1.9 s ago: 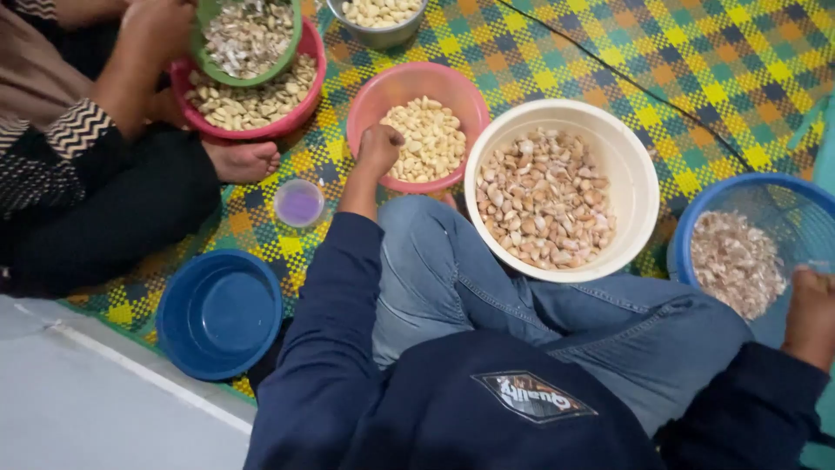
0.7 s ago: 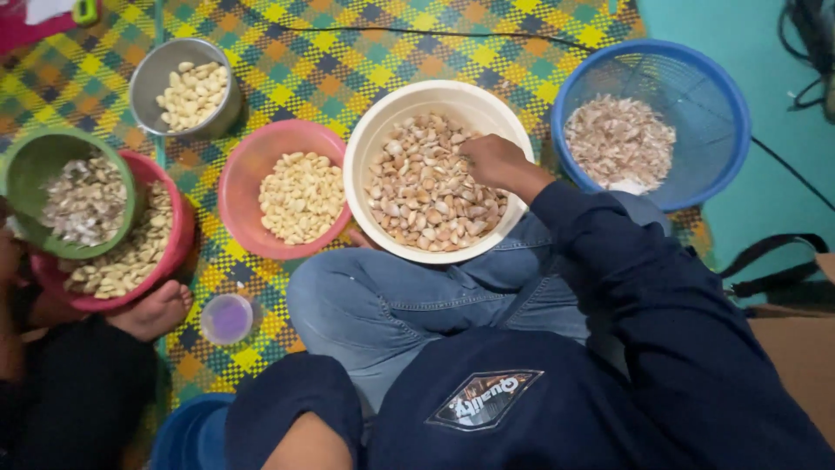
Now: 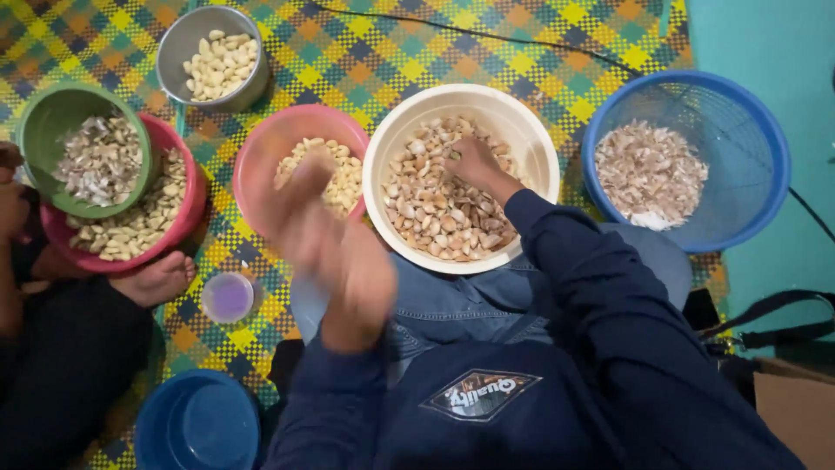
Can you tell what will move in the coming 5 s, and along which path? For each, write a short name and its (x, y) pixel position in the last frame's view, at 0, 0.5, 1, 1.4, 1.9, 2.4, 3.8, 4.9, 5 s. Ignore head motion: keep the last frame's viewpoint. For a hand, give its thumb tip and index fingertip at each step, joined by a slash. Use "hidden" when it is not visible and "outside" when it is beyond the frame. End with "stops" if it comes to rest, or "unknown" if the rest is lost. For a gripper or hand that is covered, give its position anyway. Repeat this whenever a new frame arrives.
small knife with green and red handle: hidden hidden hidden hidden (477, 177) (496, 205) (494, 195) (513, 186) (539, 174)
garlic clove: hidden hidden hidden hidden (455, 173) (468, 191) (469, 181) (470, 185) (464, 183)
left hand: (363, 164)/(308, 138) (393, 148)/(385, 136) (392, 144)/(387, 134) (393, 146)/(388, 136) (451, 176)/(446, 164) (463, 192)/(464, 182) (466, 184)/(465, 175) (462, 186)/(462, 178) (459, 183)/(460, 176)
right hand: (443, 163)/(454, 158) (429, 169)/(434, 168) (413, 181)/(417, 179) (413, 187)/(421, 184) (456, 184)/(470, 182) (472, 205)/(476, 196) (467, 196)/(472, 177) (480, 191)/(486, 178) (507, 176)/(515, 164)

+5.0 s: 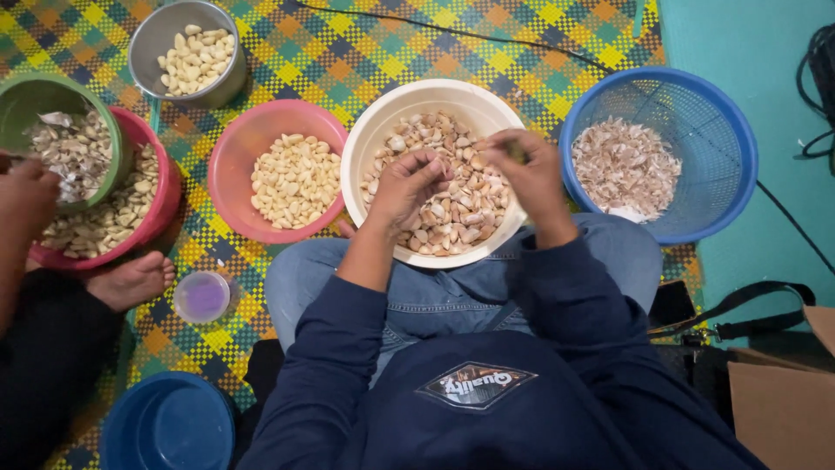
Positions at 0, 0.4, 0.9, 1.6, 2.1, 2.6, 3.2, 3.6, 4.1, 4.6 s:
small knife with green and red handle: (514, 153) (651, 127) hidden hidden (473, 211) (471, 208) (468, 208) (466, 207) (464, 207) (475, 198)
left hand: (438, 164)/(439, 158) (433, 165)/(439, 153) (439, 166)/(441, 158) (450, 175)/(446, 168) (443, 174)/(442, 168) (441, 175)/(447, 171) (434, 170)/(435, 161) (433, 172)/(431, 162) stops
right hand: (483, 154)/(491, 143) (643, 132)/(647, 114) (486, 164)/(478, 150) (462, 184)/(453, 162) (459, 179)/(450, 164) (461, 180)/(455, 166) (443, 188)/(437, 170) (442, 190)/(434, 173) (450, 180)/(440, 166) (465, 162)/(461, 148)

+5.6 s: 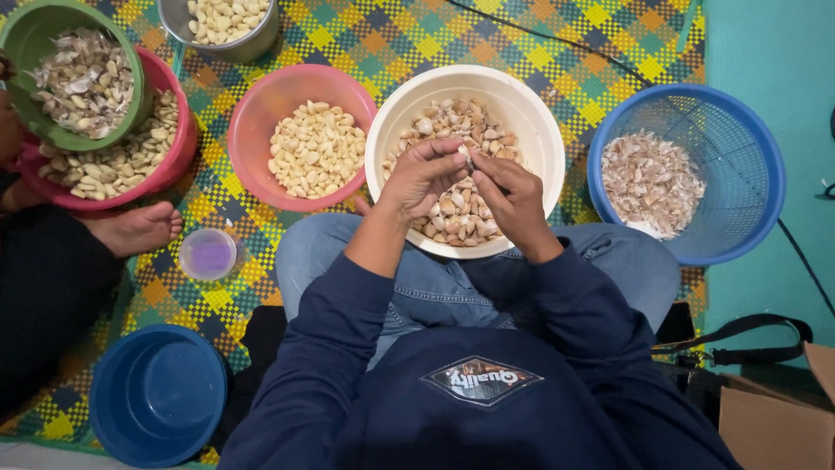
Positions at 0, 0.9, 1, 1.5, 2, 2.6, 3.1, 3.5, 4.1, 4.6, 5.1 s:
right hand: (476, 175)/(473, 153) (488, 162)/(481, 145) (490, 160)/(484, 143) (483, 170)/(482, 151) (476, 176)/(472, 153) (475, 178)/(471, 157) (475, 170)/(471, 152) (476, 171)/(473, 153) (484, 167)/(479, 150) (476, 168)/(473, 152) (486, 161)/(483, 145)

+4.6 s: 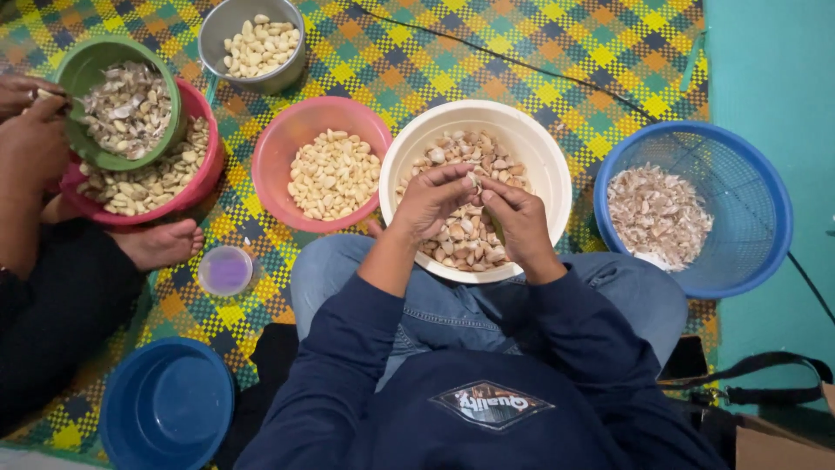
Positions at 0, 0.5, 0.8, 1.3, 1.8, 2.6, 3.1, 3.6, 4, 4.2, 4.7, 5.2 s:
small knife with green and red handle: (494, 223) (499, 223) (515, 218) hidden hidden (497, 227) (521, 213) (705, 186) (703, 190) (702, 192) (714, 192) (665, 186)
garlic clove: (472, 178) (472, 183) (470, 181) (468, 180) (470, 180) (469, 183) (469, 181) (457, 168) (450, 164) (451, 163) (453, 166) (461, 169)
left hand: (470, 185)/(470, 171) (474, 189)/(470, 170) (470, 186)/(468, 170) (464, 184)/(462, 172) (467, 184)/(461, 176) (468, 186)/(465, 173) (466, 185)/(467, 170) (447, 176)/(455, 159) (442, 171)/(448, 155) (443, 171)/(448, 155) (445, 173)/(450, 156) (452, 176)/(457, 164)
right hand: (484, 197)/(482, 182) (494, 191)/(492, 176) (511, 181)/(511, 170) (484, 202)/(480, 183) (484, 199)/(482, 182) (489, 195)/(484, 179) (520, 175)/(520, 162) (703, 188)/(705, 166) (684, 183)/(696, 215) (693, 187)/(699, 220) (688, 183)/(699, 206) (647, 183)/(659, 170)

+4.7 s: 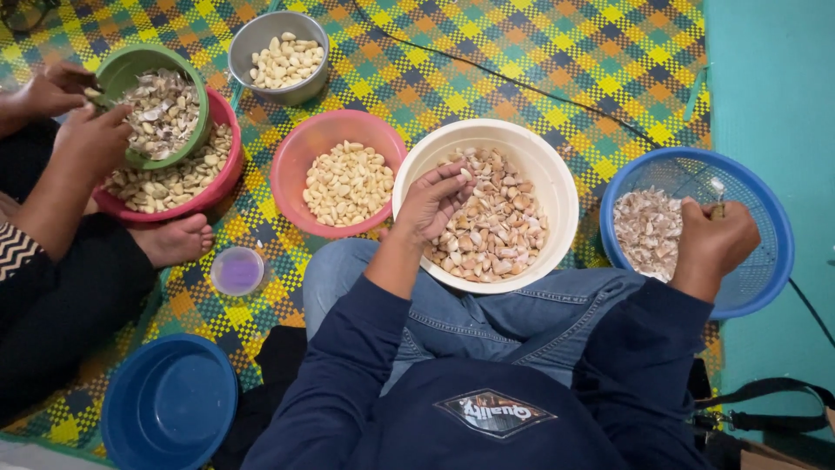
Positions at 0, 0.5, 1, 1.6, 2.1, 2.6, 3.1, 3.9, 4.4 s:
blue plastic colander: (698, 232) (698, 232) (698, 232) (698, 232) (698, 232) (698, 232) (698, 232) (698, 232) (709, 250)
small knife with green and red handle: (718, 210) (670, 202) hidden hidden (745, 208) hidden hidden hidden hidden
garlic clove: (466, 175) (473, 178) (481, 189) (479, 189) (478, 186) (474, 185) (437, 165) (454, 188) (448, 178)
left hand: (458, 180)/(462, 165) (464, 184)/(469, 173) (480, 190)/(476, 180) (480, 196)/(482, 186) (476, 192)/(477, 183) (475, 191)/(476, 183) (439, 171)/(435, 162) (457, 186)/(451, 181) (445, 184)/(437, 172)
right hand: (692, 201)/(703, 223) (653, 198)/(665, 187) (499, 208)/(490, 192) (545, 190)/(548, 166) (735, 195)/(747, 176) (599, 186)/(606, 189) (566, 208)/(580, 211) (579, 179)/(583, 181) (608, 206)/(623, 213)

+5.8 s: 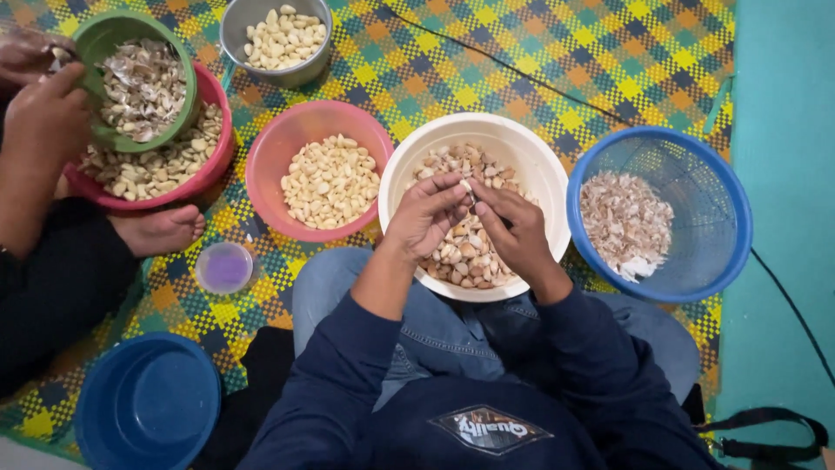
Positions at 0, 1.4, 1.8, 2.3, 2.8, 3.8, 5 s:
left hand: (458, 191)/(457, 178) (463, 190)/(464, 173) (463, 191)/(463, 174) (463, 191)/(461, 176) (472, 192)/(465, 170) (473, 191)/(468, 163) (467, 189)/(471, 183)
right hand: (478, 207)/(470, 182) (493, 200)/(486, 178) (483, 204)/(478, 181) (480, 201)/(473, 182) (486, 200)/(478, 178) (491, 195)/(483, 177) (494, 189)/(492, 174)

